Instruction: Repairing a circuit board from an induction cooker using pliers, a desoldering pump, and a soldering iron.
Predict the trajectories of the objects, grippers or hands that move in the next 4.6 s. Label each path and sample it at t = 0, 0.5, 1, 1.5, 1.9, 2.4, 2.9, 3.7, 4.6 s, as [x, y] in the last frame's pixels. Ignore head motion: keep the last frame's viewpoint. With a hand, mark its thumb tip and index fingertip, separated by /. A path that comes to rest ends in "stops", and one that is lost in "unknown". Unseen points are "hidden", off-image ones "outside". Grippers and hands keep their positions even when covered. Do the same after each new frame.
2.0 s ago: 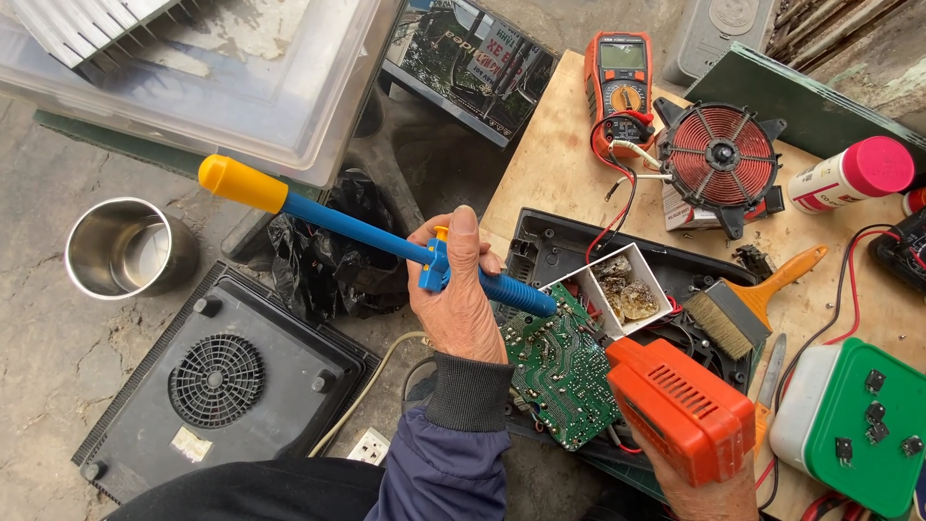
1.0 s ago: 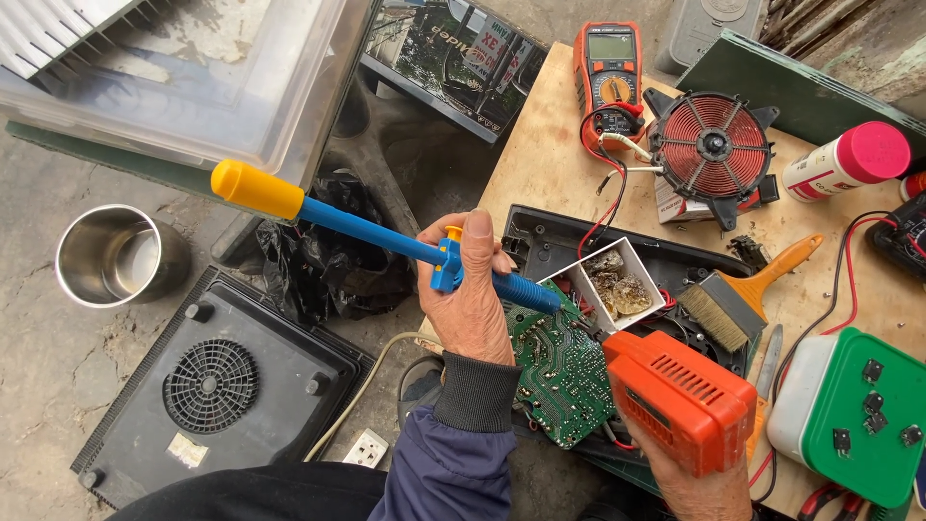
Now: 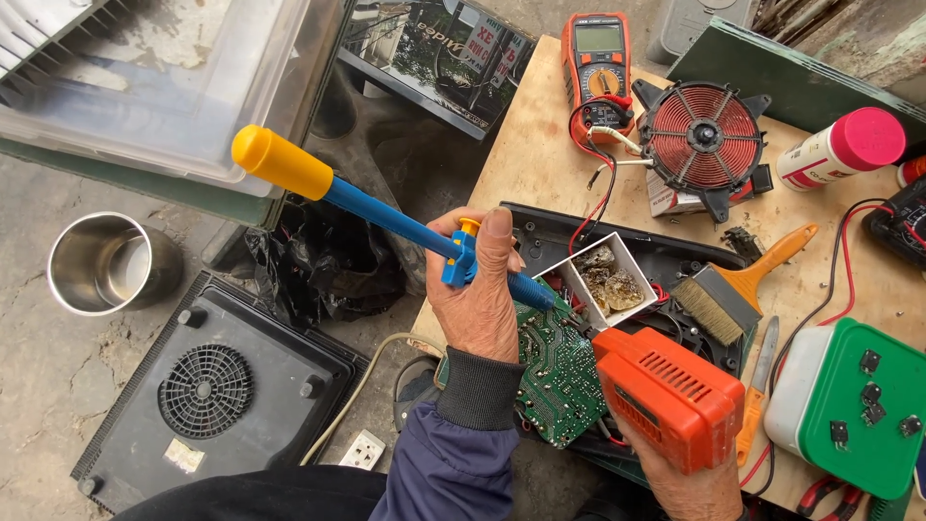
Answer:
blue and yellow desoldering pump: [454, 253] [444, 250] [445, 303] [542, 481] [480, 409] [487, 335] stops
orange soldering gun: [668, 394] [685, 400] [818, 435] [869, 391] [764, 393] [698, 392] [686, 387] [682, 384] [677, 392]
left hand: [498, 213]/[486, 218] [488, 210]/[472, 220] [502, 301]/[483, 275] [551, 482]/[529, 454] [494, 422]/[462, 407] [533, 345]/[486, 311] stops
right hand: [614, 417]/[630, 372] [618, 404]/[651, 346] [710, 421]/[819, 351] [787, 393]/[774, 350] [683, 386]/[688, 369] [632, 393]/[614, 412] [621, 389]/[613, 384] [618, 387]/[609, 381] [611, 396]/[602, 390]

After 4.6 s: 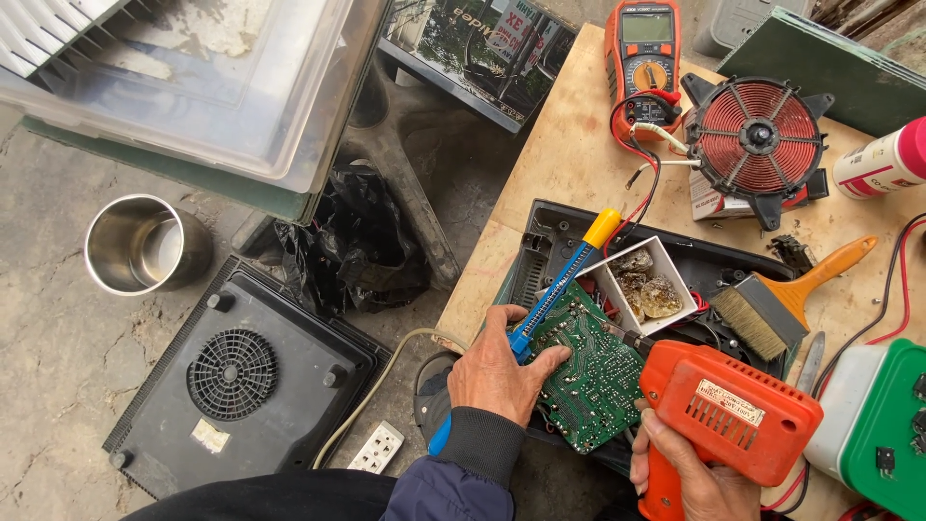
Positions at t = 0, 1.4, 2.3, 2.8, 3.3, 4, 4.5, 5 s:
orange soldering gun: [721, 412] [727, 408] [724, 421] [722, 418] [719, 414] [725, 399] stops
right hand: [648, 412]/[637, 403] [656, 407]/[645, 398] [648, 417]/[635, 438] [648, 420]/[635, 436] [647, 412]/[633, 430] [661, 401]/[643, 396] [667, 402]/[652, 395] [661, 402]/[651, 390]

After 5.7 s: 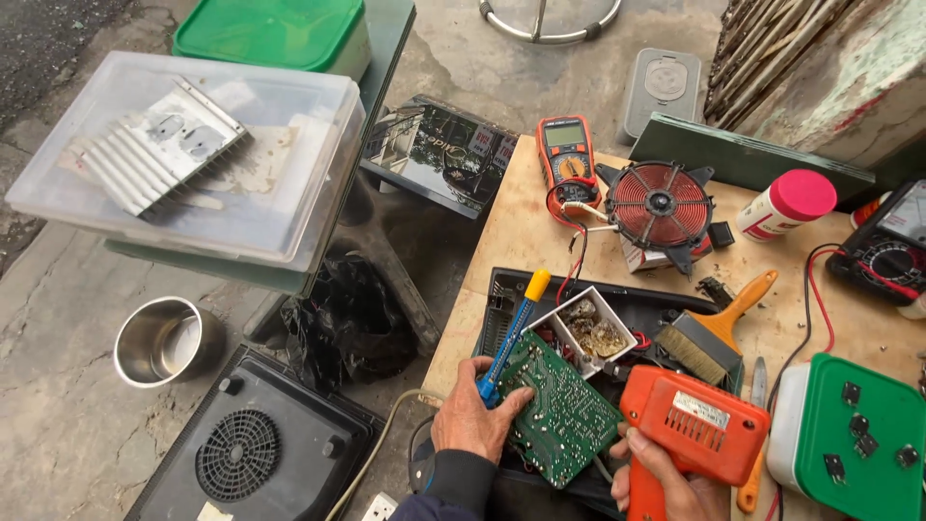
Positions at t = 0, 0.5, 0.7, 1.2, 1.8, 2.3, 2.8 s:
orange soldering gun: [686, 426] [661, 427] [654, 423] stops
right hand: [632, 432]/[622, 431] [610, 430]/[606, 426] [604, 428]/[595, 444] [608, 424]/[599, 425] stops

